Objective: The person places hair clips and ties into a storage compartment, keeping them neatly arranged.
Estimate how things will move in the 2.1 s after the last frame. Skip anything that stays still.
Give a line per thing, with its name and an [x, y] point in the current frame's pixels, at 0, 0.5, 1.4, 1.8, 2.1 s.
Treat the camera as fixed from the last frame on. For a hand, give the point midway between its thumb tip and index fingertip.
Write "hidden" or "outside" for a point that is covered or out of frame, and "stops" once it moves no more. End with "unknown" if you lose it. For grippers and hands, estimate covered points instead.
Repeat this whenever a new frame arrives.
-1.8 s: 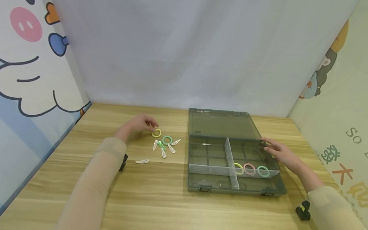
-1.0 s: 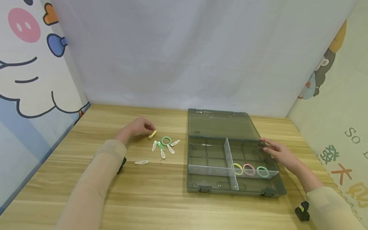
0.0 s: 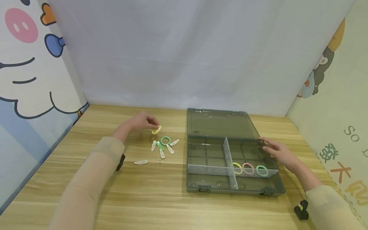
yellow hair tie: [156, 130] [159, 127] [171, 121] [184, 117] [194, 117]
left hand: [158, 127] [161, 124] [171, 118] [183, 115] [193, 115]

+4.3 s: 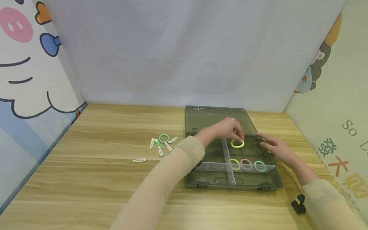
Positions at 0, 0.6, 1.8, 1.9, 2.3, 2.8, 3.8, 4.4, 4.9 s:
yellow hair tie: [237, 143] [234, 151] [231, 152] stops
left hand: [237, 140] [233, 148] [236, 138] [236, 135] [235, 130] [222, 125] [179, 124] [167, 127] [164, 131]

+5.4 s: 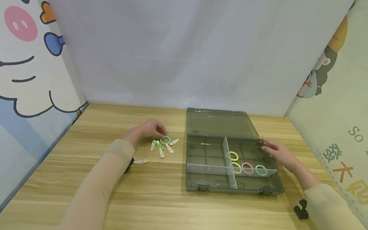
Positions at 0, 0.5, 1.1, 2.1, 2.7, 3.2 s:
mint green hair tie: [165, 140] [163, 141] [164, 135] [176, 128] [189, 122] [207, 120]
left hand: [164, 136] [165, 136] [165, 132] [178, 124] [189, 118] [205, 115]

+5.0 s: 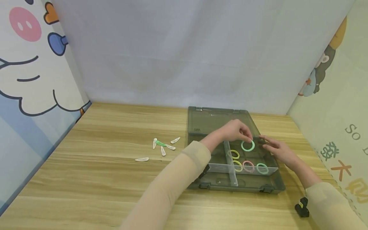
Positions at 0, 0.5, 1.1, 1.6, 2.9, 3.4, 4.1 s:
mint green hair tie: [248, 145] [249, 149] [245, 153] stops
left hand: [245, 140] [246, 144] [244, 149] [245, 147] [233, 136] [219, 142] [184, 141]

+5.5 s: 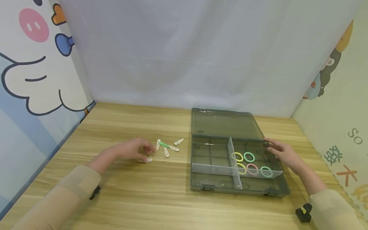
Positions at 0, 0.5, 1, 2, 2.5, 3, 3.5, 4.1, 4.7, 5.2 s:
white snap hair clip: [146, 160] [147, 160] [151, 159] [171, 144] [187, 138] [201, 133] [213, 139] [221, 151] [223, 165] [223, 165]
left hand: [152, 155] [150, 158] [152, 157] [171, 144] [187, 137] [200, 133] [213, 138] [220, 149] [221, 162] [221, 162]

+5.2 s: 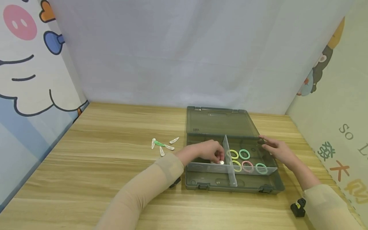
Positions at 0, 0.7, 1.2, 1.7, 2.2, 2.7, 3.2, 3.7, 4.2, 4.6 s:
green snap hair clip: [160, 144] [160, 144] [160, 144] [160, 144] [160, 144] [161, 145] [161, 144] [161, 143] [164, 139] [169, 133]
left hand: [216, 160] [211, 150] [196, 143] [176, 138] [162, 137] [160, 141] [161, 142] [161, 142] [164, 138] [169, 132]

